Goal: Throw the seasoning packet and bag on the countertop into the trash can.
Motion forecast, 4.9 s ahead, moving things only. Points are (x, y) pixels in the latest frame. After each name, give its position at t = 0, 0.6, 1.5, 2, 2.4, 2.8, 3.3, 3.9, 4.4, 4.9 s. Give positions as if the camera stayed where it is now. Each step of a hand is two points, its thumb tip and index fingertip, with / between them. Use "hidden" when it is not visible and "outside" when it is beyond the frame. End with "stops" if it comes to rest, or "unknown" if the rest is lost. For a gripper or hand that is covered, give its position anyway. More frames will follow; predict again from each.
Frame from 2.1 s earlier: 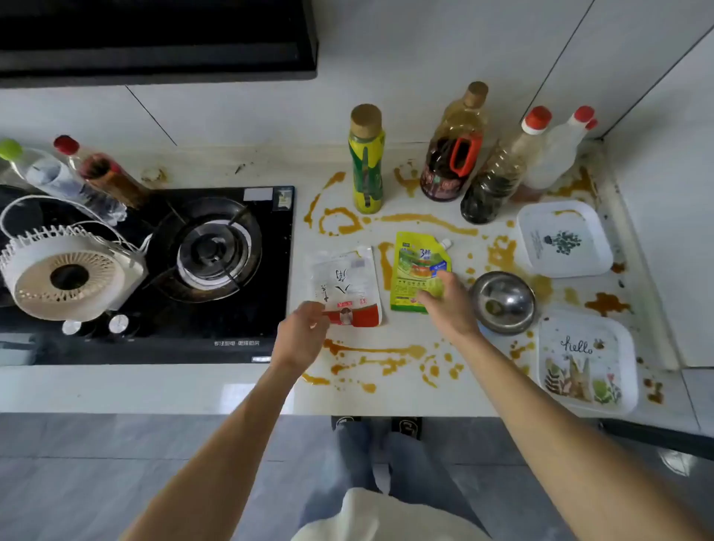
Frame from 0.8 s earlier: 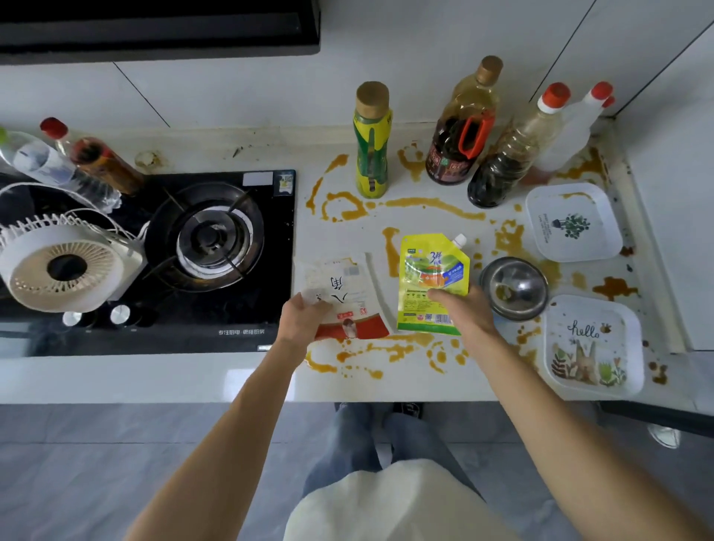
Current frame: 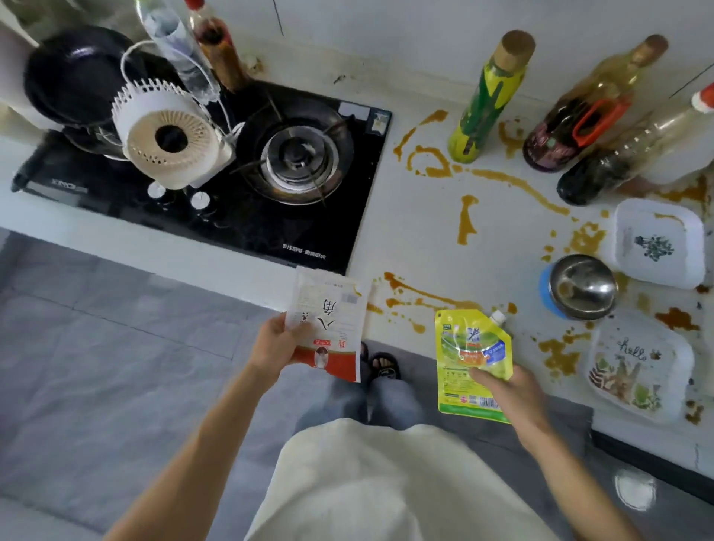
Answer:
white and red seasoning packet: (328, 323) (235, 495) (66, 526) outside outside outside outside outside outside outside
yellow-green spouted pouch: (473, 364) (328, 359) (187, 343) outside outside outside outside outside outside outside
left hand: (311, 324)/(316, 322) (227, 527)/(226, 517) outside outside outside outside outside outside outside outside
right hand: (471, 373)/(474, 374) (332, 369)/(331, 370) (171, 359)/(173, 359) outside outside outside outside outside outside outside

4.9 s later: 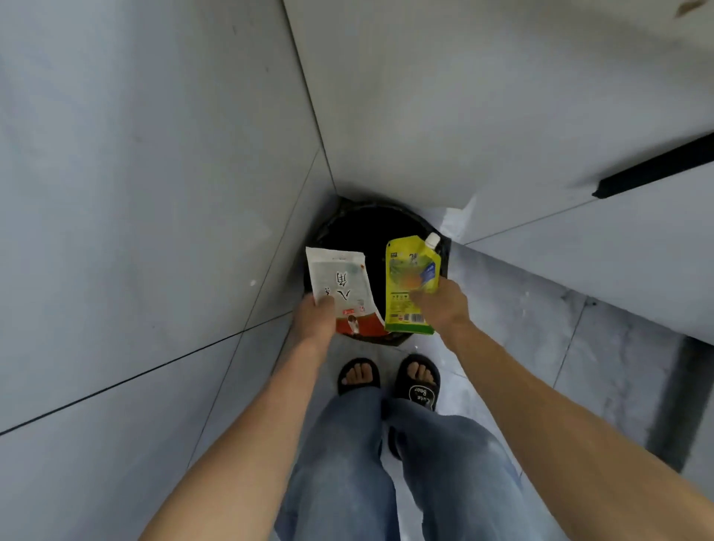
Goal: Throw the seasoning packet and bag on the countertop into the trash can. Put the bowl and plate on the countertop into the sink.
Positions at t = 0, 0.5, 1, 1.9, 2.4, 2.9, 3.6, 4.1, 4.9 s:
white and red seasoning packet: (345, 291) (361, 270) (361, 270) (361, 270) (361, 270) hidden hidden hidden hidden
yellow-green spouted pouch: (412, 283) (388, 277) (388, 277) (388, 277) (388, 277) hidden hidden hidden hidden
left hand: (328, 301)/(339, 298) (340, 320)/(343, 312) outside/(308, 540) outside outside outside outside outside outside
right hand: (416, 293)/(413, 294) (433, 322)/(429, 307) outside outside outside outside outside outside outside

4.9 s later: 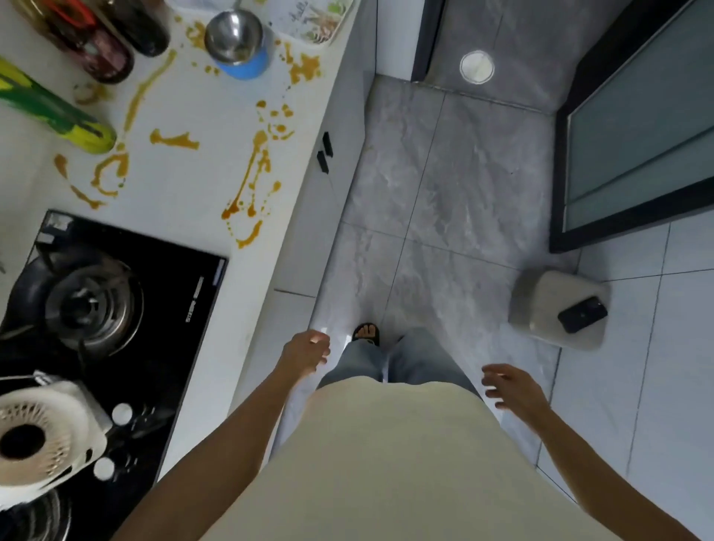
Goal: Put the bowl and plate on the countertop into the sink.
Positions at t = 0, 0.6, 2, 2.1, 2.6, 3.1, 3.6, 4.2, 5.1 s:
white square plate with green plant print: hidden outside outside outside outside outside outside outside (325, 9)
white square plate with hello rabbit print: (312, 16) (312, 16) (312, 16) (312, 16) (312, 16) (308, 14) outside outside hidden
left hand: (324, 339)/(328, 344) (368, 251)/(372, 254) (319, 66)/(324, 58) (300, 33)/(304, 32) outside (196, 10)/(200, 20) outside outside (232, 62)/(233, 80)
right hand: (497, 382)/(488, 378) (535, 239)/(528, 239) outside outside outside outside outside outside outside

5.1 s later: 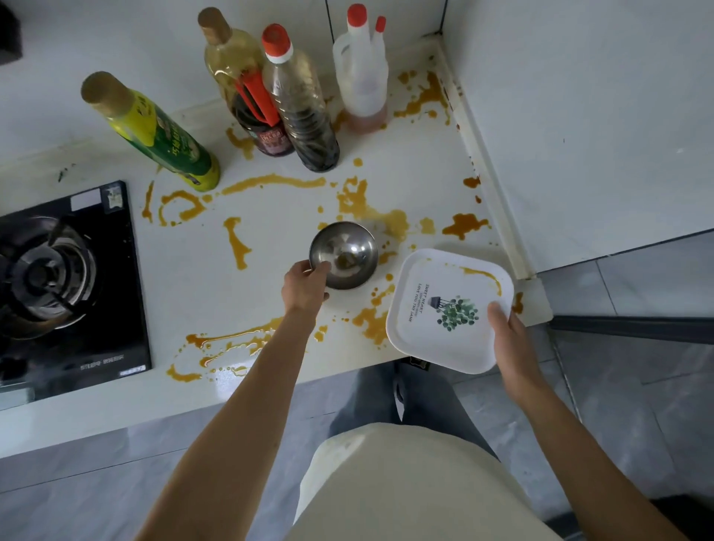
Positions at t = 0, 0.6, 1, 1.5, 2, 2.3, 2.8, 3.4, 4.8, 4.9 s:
white square plate with green plant print: (451, 310) (457, 317) (450, 337) (391, 361) (259, 498) (227, 521) (119, 522) outside outside outside
steel bowl with blue outside: (344, 255) (327, 269) (314, 333) (294, 470) outside outside outside outside outside outside
left hand: (325, 264)/(319, 266) (309, 285)/(309, 281) (296, 349)/(300, 345) (291, 492)/(297, 491) outside outside outside outside outside outside
right hand: (493, 305)/(483, 297) (504, 314)/(491, 308) (491, 332)/(480, 342) (408, 327)/(420, 347) (250, 457)/(265, 461) (215, 491)/(234, 485) (105, 494)/(129, 492) outside outside outside

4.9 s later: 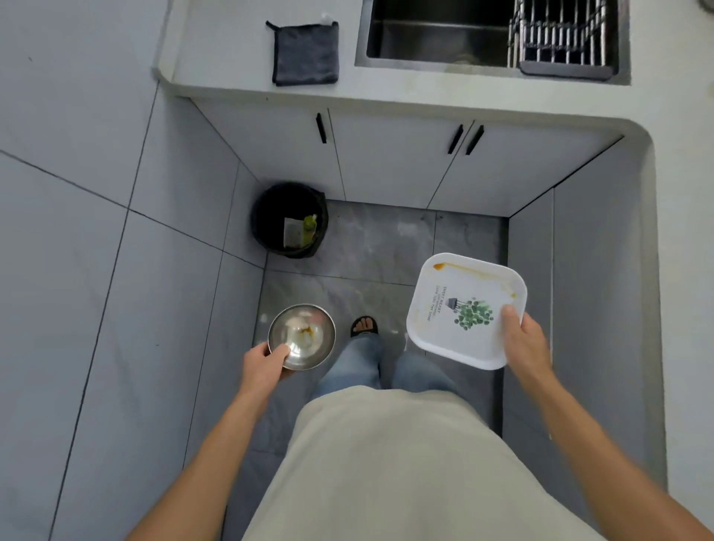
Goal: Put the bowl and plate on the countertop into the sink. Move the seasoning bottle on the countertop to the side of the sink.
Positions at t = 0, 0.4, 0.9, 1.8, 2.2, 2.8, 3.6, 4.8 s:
white square plate with green plant print: (466, 310) (495, 280) (490, 152) (471, 23) (449, 68) (453, 95) (458, 74) (458, 74)
steel bowl with blue outside: (301, 337) (339, 214) (342, 159) (404, 2) (407, 42) (406, 71) (410, 57) (410, 57)
left hand: (286, 353)/(290, 355) (320, 227)/(325, 230) (327, 172)/(329, 176) (390, 11)/(391, 13) (398, 51)/(396, 53) (398, 75)/(394, 80) (409, 34)/(411, 33) (465, 139)/(456, 139)
right hand: (509, 308)/(491, 313) (537, 275)/(520, 283) (532, 137)/(514, 149) outside/(497, 14) (480, 46)/(474, 61) (481, 81)/(484, 95) (487, 30)/(480, 30) (426, 287)/(421, 282)

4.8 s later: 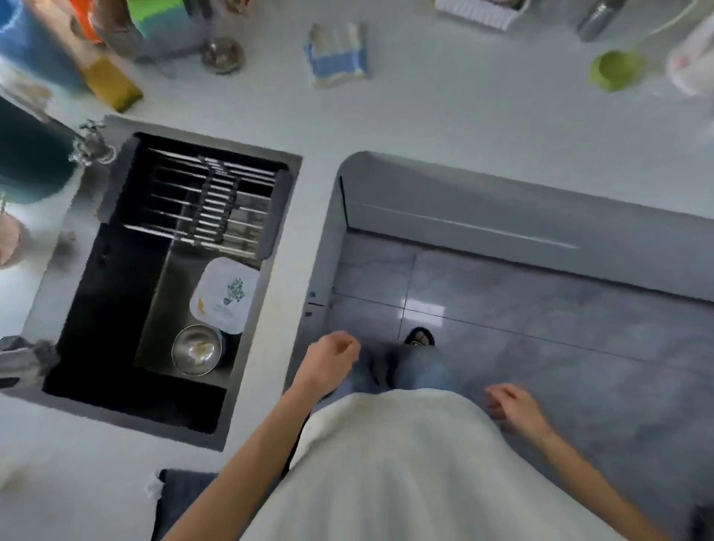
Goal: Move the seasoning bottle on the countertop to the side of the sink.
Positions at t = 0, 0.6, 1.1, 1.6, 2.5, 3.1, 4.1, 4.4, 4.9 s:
left hand: (351, 347)/(354, 361) (444, 320)/(451, 330) (595, 276)/(597, 283) outside outside outside outside outside outside
right hand: (492, 396)/(487, 401) (622, 418)/(612, 417) (705, 440)/(687, 430) outside/(701, 485) outside outside outside outside outside

